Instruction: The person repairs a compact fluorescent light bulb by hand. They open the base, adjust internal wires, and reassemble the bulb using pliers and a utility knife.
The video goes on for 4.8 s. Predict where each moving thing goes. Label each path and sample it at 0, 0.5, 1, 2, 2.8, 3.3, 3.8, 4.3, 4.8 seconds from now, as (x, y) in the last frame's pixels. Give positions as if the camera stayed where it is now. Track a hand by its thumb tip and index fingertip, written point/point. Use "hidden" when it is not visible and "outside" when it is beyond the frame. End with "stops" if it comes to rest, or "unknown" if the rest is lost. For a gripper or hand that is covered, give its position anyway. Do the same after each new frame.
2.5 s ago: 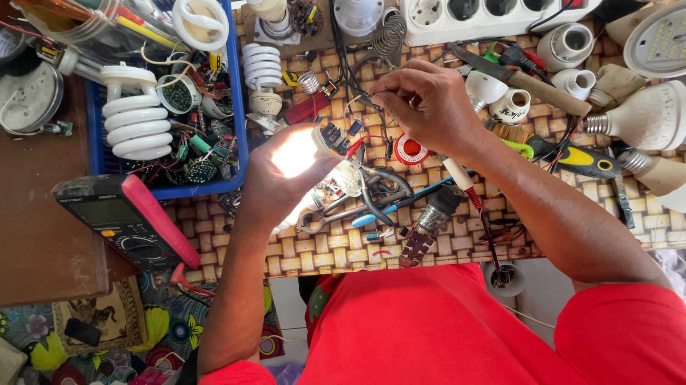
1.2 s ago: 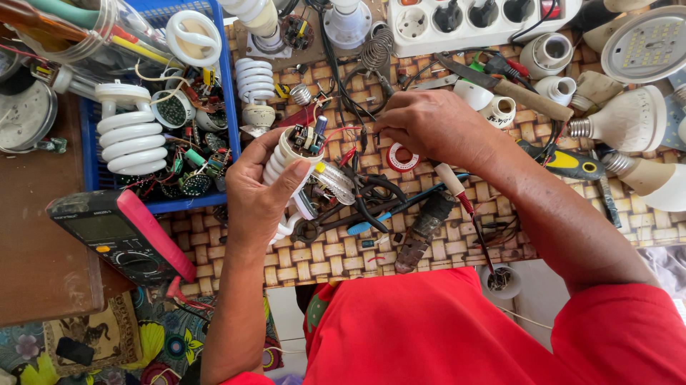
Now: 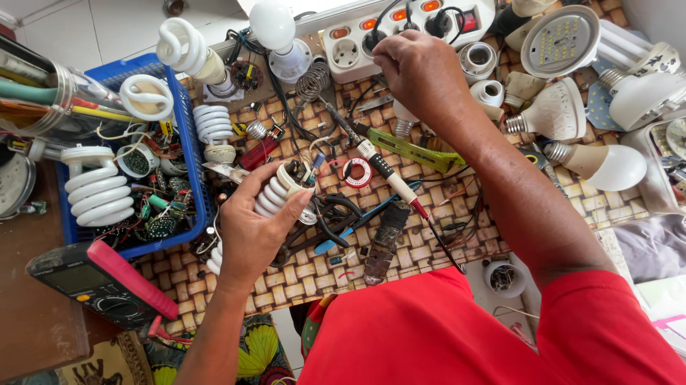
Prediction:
white spiral CFL bulb with exposed circuit board: (283, 186) (318, 146) (318, 145) (273, 200) (260, 213) (266, 215) (281, 214) (299, 211) (294, 216)
black power plug with cord: (373, 42) (374, 44) (370, 44) (383, 79) stops
left hand: (307, 194)/(286, 165) (346, 149)/(318, 125) (345, 147)/(319, 128) (301, 205)/(268, 174) (293, 214)/(248, 187) (304, 213)/(256, 199) (312, 215)/(277, 198) (322, 215)/(298, 192) (315, 220)/(293, 196)
right hand: (378, 57)/(376, 53) (373, 41)/(369, 37) (368, 38)/(370, 36) (330, 185)/(320, 153) (311, 180)/(309, 172) (313, 203)/(295, 180) (312, 175)/(312, 179) (317, 186)/(312, 180) (307, 201)/(302, 189)

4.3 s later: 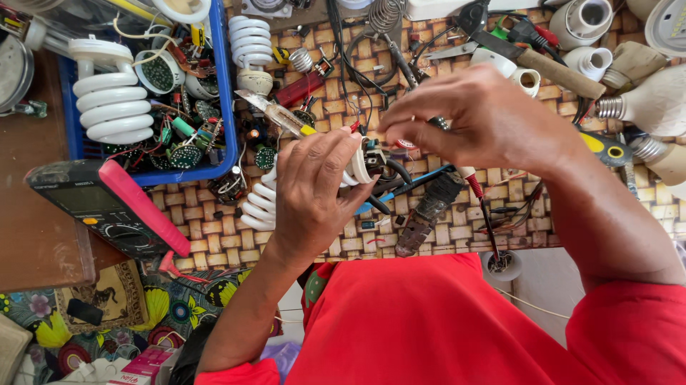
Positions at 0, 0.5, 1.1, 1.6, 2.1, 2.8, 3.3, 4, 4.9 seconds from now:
white spiral CFL bulb with exposed circuit board: (352, 163) (349, 168) (344, 177) (333, 180) (336, 189) (334, 191) (339, 189) (338, 172) (323, 179)
left hand: (375, 171)/(356, 139) (371, 176)/(351, 144) (370, 189)/(350, 155) (352, 181)/(333, 157) (367, 199)/(336, 163) (369, 205)/(335, 166) (360, 194)/(340, 166) (336, 172)/(340, 156) (357, 189)/(320, 153)
right hand: (389, 136)/(381, 128) (372, 153)/(367, 137) (359, 166)/(369, 147) (349, 151)/(349, 142) (382, 171)/(355, 160) (382, 191)/(352, 164) (368, 175)/(351, 163) (352, 146)/(350, 153) (372, 103)/(363, 108)

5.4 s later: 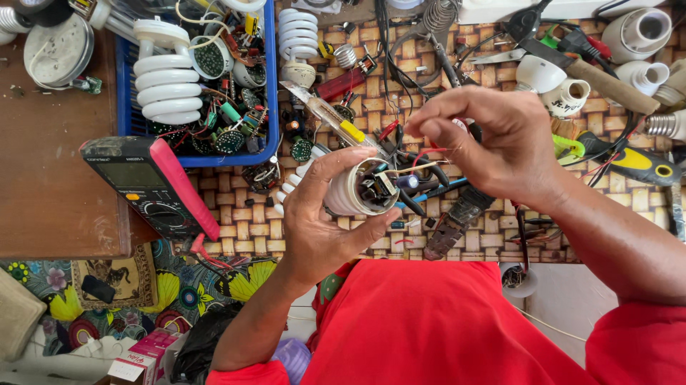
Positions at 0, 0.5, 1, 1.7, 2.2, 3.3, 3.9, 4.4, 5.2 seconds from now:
white spiral CFL bulb with exposed circuit board: (359, 188) (365, 194) (376, 206) (378, 195) (379, 193) (370, 174) (362, 182) (359, 189) (345, 182)
left hand: (396, 212)/(364, 157) (400, 215)/(369, 164) (404, 226)/(378, 178) (392, 196)/(380, 173) (398, 201)/(384, 167) (382, 178)/(373, 151) (391, 196)/(369, 151) (383, 221)/(371, 156) (386, 207)/(346, 149)
right hand: (422, 125)/(415, 126) (406, 170)/(394, 162) (410, 190)/(395, 178) (399, 179)/(395, 166) (397, 186)/(390, 173) (387, 153)/(385, 145) (401, 168)/(382, 157) (412, 150)/(392, 139) (385, 193)/(381, 177)

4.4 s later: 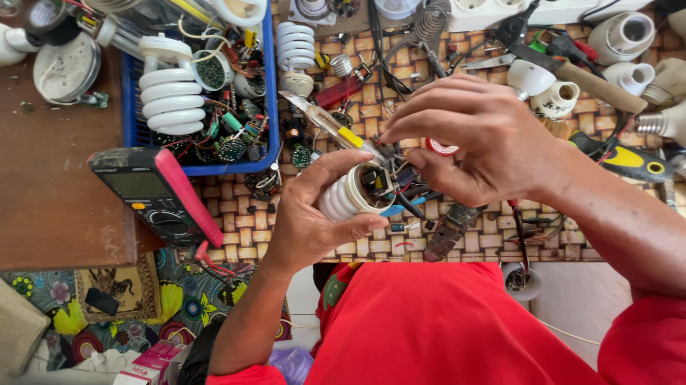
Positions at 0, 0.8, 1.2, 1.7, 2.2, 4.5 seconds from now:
white spiral CFL bulb with exposed circuit board: (357, 192) (343, 185) (340, 178) (334, 165) (328, 170) (430, 96)
left hand: (381, 222)/(368, 161) (383, 208)/(343, 154) (378, 191)/(333, 149) (366, 189)/(345, 138) (367, 187)/(323, 141) (458, 106)/(436, 61)
right hand: (405, 153)/(387, 143) (381, 195)/(377, 180) (372, 177)/(373, 170) (370, 172)/(359, 162) (362, 171)/(356, 164) (533, 28)/(529, 24)

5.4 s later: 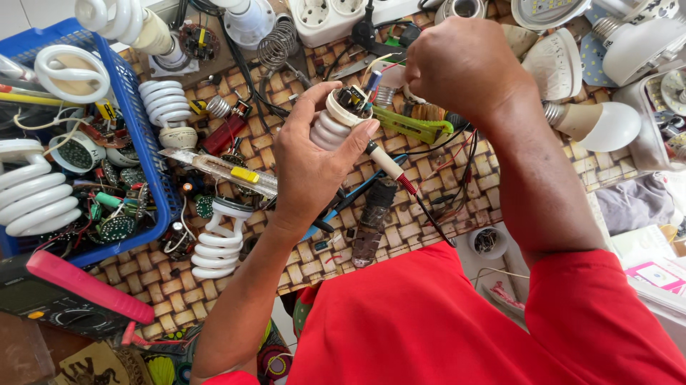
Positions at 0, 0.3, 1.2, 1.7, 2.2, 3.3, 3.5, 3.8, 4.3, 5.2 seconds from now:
white spiral CFL bulb with exposed circuit board: (341, 118) (333, 121) (277, 130) (279, 129) (276, 135) (296, 143) (295, 142) (299, 140) (303, 142) (310, 142)
white plastic bulb base cap with black handwriting: (390, 75) (389, 77) (336, 64) (342, 48) (343, 57) (349, 74) (348, 78) (346, 87) (347, 86) (343, 107)
left hand: (373, 123)/(340, 90) (366, 127)/(331, 91) (311, 124)/(259, 95) (311, 127)/(264, 96) (315, 132)/(259, 105) (334, 142)/(280, 112) (333, 143)/(283, 112) (333, 140)/(289, 109) (335, 142)/(292, 110) (336, 145)/(296, 109)
right hand: (428, 72)/(417, 81) (418, 72)/(409, 70) (352, 67)/(329, 35) (357, 45)/(343, 17) (360, 49)/(343, 25) (362, 60)/(344, 48) (360, 64)/(342, 54) (356, 82)/(338, 65) (351, 64)/(337, 64) (346, 95)/(332, 83)

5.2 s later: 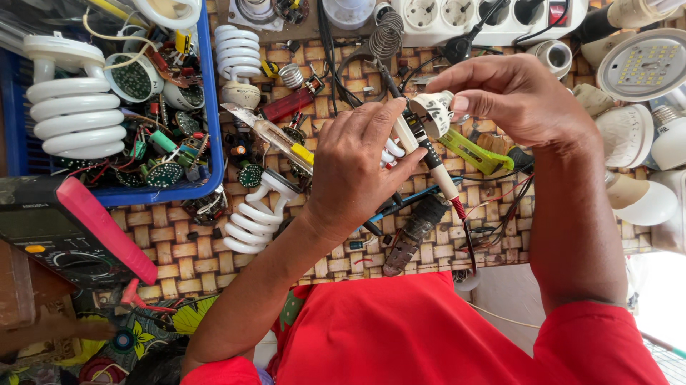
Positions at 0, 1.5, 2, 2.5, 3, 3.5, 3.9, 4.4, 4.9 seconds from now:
white spiral CFL bulb with exposed circuit board: (399, 138) (384, 135) (384, 134) (382, 128) (386, 132) stops
white plastic bulb base cap with black handwriting: (433, 112) (409, 112) (412, 109) (412, 105) (414, 107) (412, 111) (414, 114) (414, 111) (408, 109)
left hand: (422, 149)/(401, 101) (421, 137)/(391, 90) (419, 136)/(390, 88) (420, 126)/(390, 86) (418, 132)/(392, 89) (416, 132)/(389, 90) (418, 135)/(392, 91) (417, 133)/(391, 88) (413, 128)/(384, 87)
right hand: (450, 103)/(433, 86) (426, 103)/(421, 89) (417, 121)/(412, 88) (420, 126)/(411, 72) (416, 122)/(413, 48) (416, 124)/(402, 90) (423, 127)/(402, 93) (421, 129)/(403, 92) (421, 113)/(407, 83)

